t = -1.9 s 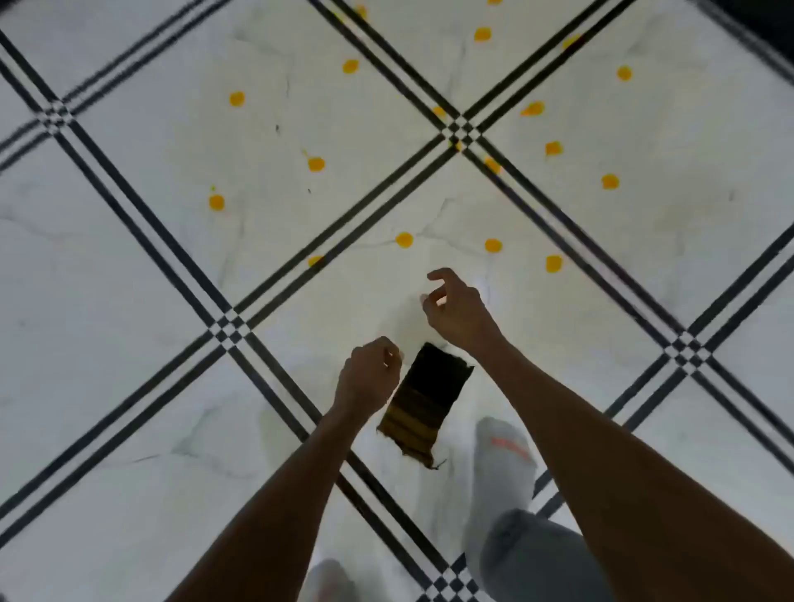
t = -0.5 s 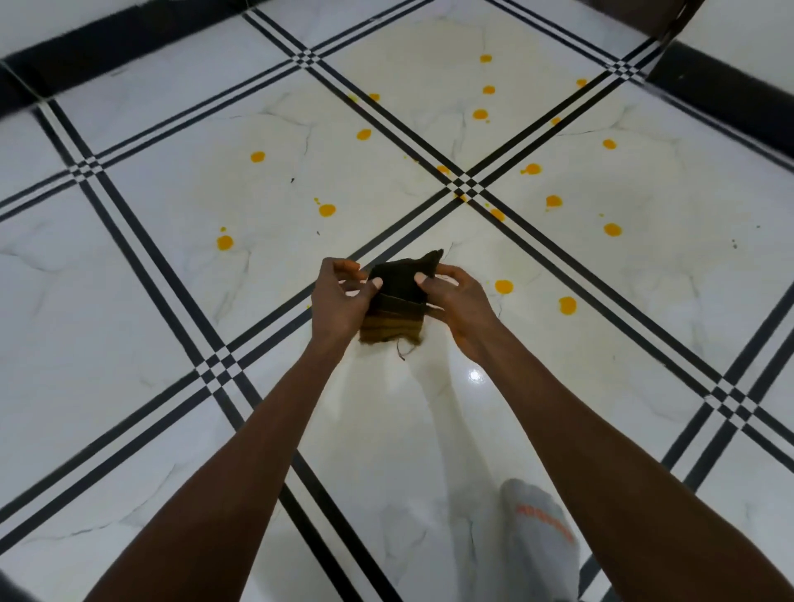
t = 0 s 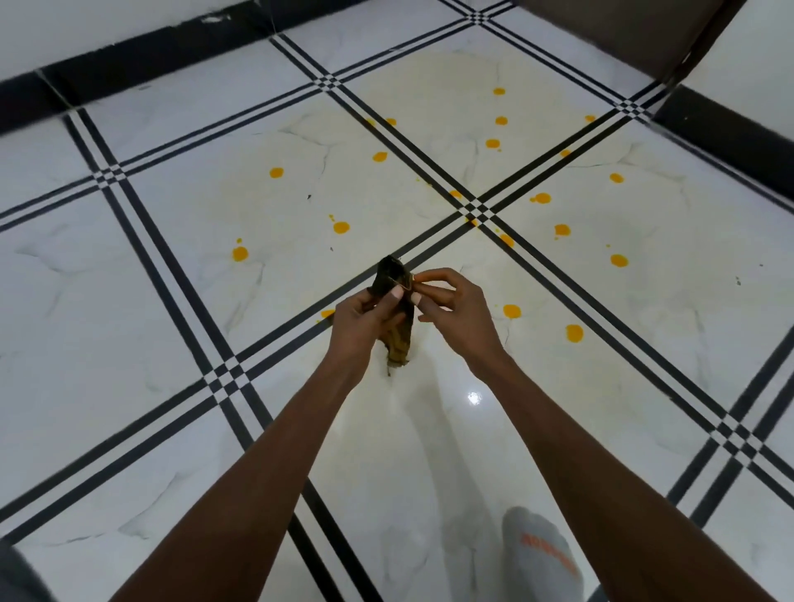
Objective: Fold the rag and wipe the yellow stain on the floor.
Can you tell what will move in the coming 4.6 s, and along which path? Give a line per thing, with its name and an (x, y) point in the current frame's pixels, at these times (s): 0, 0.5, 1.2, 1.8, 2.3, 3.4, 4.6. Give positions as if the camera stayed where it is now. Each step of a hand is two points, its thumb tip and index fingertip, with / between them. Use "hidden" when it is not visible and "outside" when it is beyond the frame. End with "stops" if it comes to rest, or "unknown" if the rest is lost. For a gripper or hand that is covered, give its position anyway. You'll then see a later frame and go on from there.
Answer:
dark green and yellow plaid rag: (396, 313) (402, 319) (411, 324) (440, 325) (539, 309) (490, 343) (398, 279)
left hand: (398, 293)/(401, 289) (402, 288)/(400, 282) (415, 291)/(409, 286) (382, 297)/(385, 289) (408, 319)/(409, 317) (396, 349)/(392, 315) (278, 326)/(265, 304)
right hand: (419, 294)/(417, 281) (417, 294)/(407, 291) (431, 291)/(418, 292) (508, 276)/(489, 284) (499, 299)/(496, 296) (459, 357)/(458, 320) (375, 283)/(377, 258)

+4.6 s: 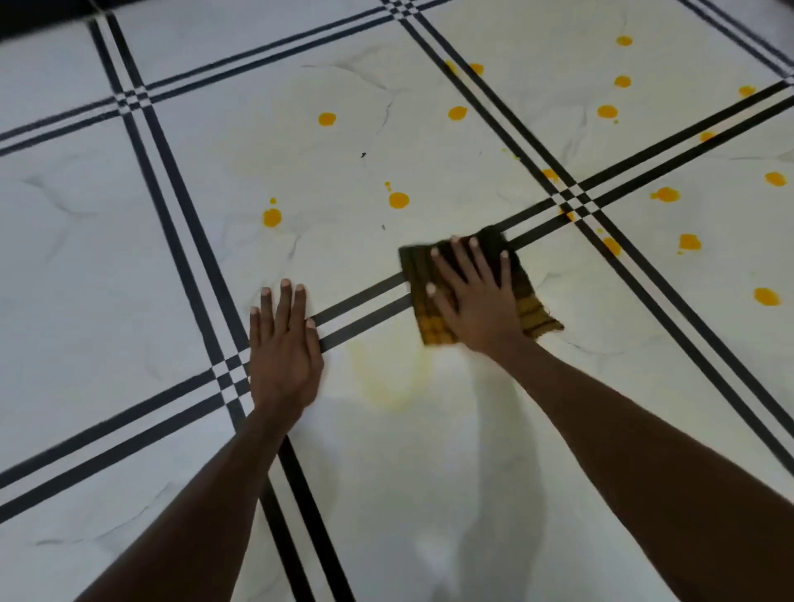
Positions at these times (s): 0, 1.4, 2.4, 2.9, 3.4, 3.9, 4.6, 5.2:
dark green and yellow plaid rag: (471, 288) (646, 388) (582, 239) (582, 248) (617, 269) (660, 302) (736, 310) (724, 263)
left hand: (306, 320)/(293, 288) (537, 294)/(535, 269) (536, 231)/(526, 214) (529, 233)/(521, 210) (564, 231)/(545, 227) (682, 257)/(694, 239) (637, 268)/(667, 275) (576, 235)/(578, 210)
right hand: (435, 282)/(439, 248) (618, 383)/(623, 341) (547, 228)/(549, 197) (544, 243)/(546, 212) (585, 257)/(586, 232) (674, 297)/(676, 251) (726, 368)/(746, 371) (694, 244)/(708, 226)

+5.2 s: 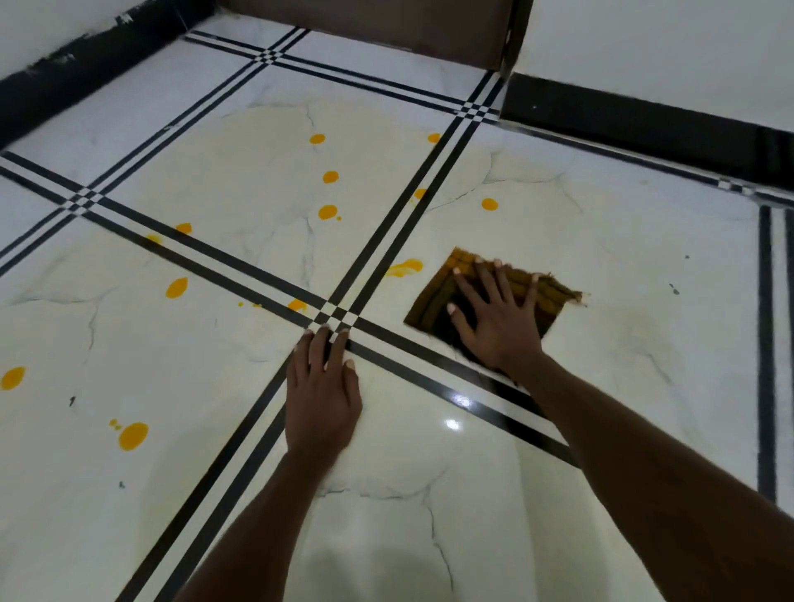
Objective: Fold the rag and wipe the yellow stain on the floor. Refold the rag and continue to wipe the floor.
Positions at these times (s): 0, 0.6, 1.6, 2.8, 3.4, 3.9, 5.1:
dark green and yellow plaid rag: (489, 308) (437, 267) (488, 254) (451, 177) (432, 151) (446, 178) (451, 222)
left hand: (344, 364)/(337, 333) (319, 365)/(309, 346) (391, 281)/(380, 260) (394, 278)/(377, 244) (394, 277)/(376, 243) (392, 278)/(376, 244) (420, 181)/(422, 186)
right hand: (454, 307)/(460, 277) (408, 264)/(415, 241) (469, 247)/(469, 225) (433, 181)/(424, 163) (410, 145)/(414, 131) (423, 176)/(425, 156) (517, 187)/(486, 206)

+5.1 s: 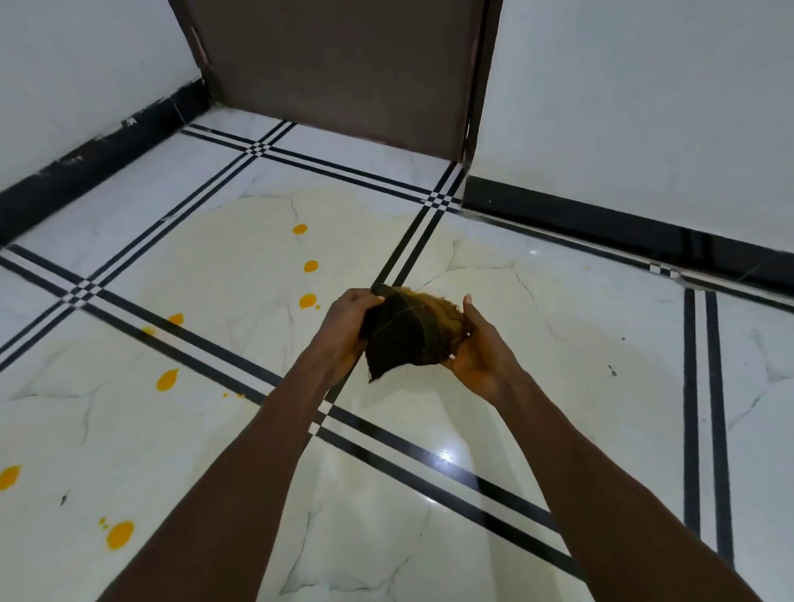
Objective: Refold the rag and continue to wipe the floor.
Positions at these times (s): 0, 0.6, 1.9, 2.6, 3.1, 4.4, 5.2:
dark green and yellow plaid rag: (409, 329) (412, 342) (400, 322) (381, 332) (378, 307) (366, 314) (387, 296)
left hand: (380, 299)/(384, 299) (375, 297)/(393, 304) (373, 305)/(370, 299) (387, 291)/(373, 268) (358, 312)/(358, 307) (354, 265)/(346, 285) (372, 281)/(374, 274)
right hand: (463, 300)/(441, 310) (383, 319)/(373, 304) (404, 289)/(406, 288) (396, 297)/(394, 298) (397, 260)/(396, 265) (404, 278)/(384, 274) (403, 263)/(394, 250)

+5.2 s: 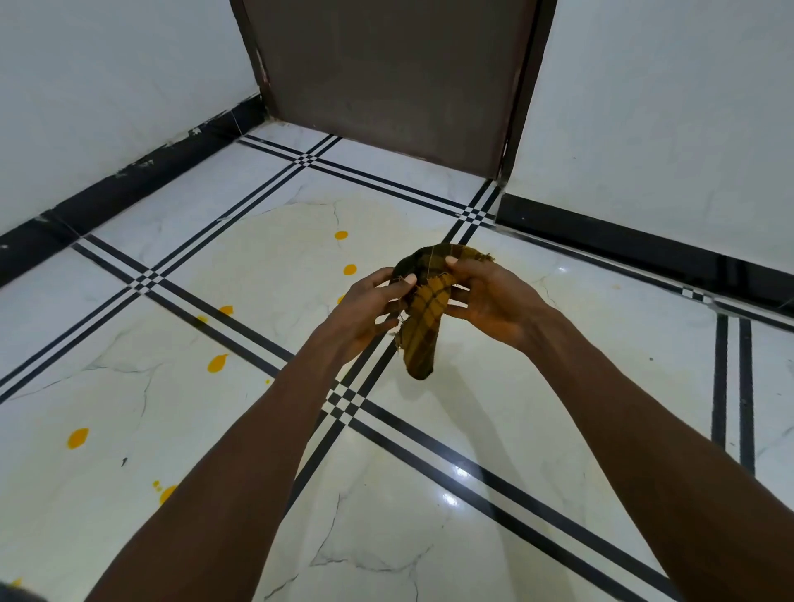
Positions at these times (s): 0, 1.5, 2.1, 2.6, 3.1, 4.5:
dark green and yellow plaid rag: (427, 298) (444, 315) (464, 209) outside hidden (97, 553)
left hand: (415, 284)/(416, 277) (421, 299)/(413, 274) (397, 152)/(412, 171) outside unknown
right hand: (445, 269)/(436, 257) (471, 307)/(468, 283) (505, 154)/(480, 179) outside unknown

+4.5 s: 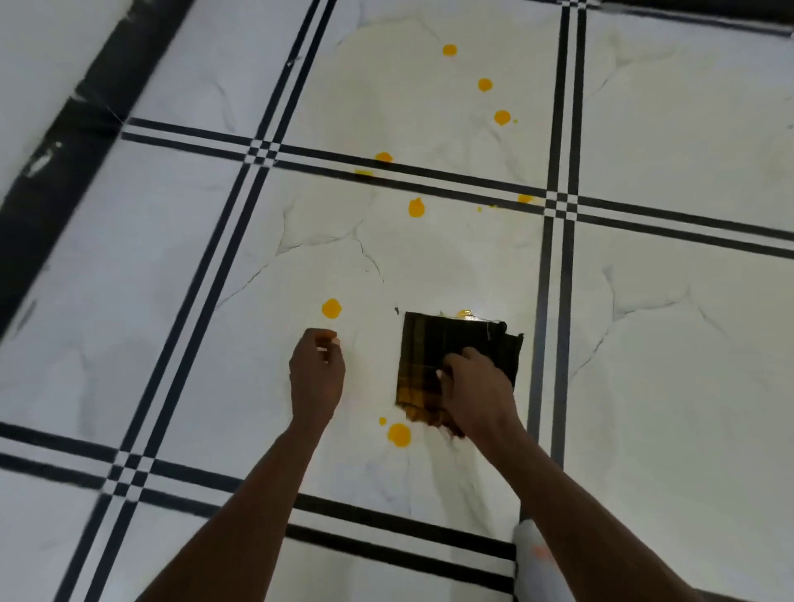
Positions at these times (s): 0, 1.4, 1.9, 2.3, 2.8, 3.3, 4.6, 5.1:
dark green and yellow plaid rag: (454, 369) (430, 322) (348, 342) (333, 310) (381, 316) (405, 304) (382, 226) (391, 235)
left hand: (332, 343)/(334, 340) (296, 328)/(288, 305) (257, 307)/(241, 281) (258, 305)/(241, 281) (281, 306)/(278, 275) (284, 306)/(284, 276) (315, 227)/(305, 203) (314, 219)/(304, 203)
right hand: (444, 368)/(446, 370) (397, 317)/(408, 284) (319, 363)/(301, 333) (301, 319)/(294, 287) (343, 318)/(346, 282) (366, 304)/(371, 269) (367, 240)/(350, 214) (376, 246)/(359, 219)

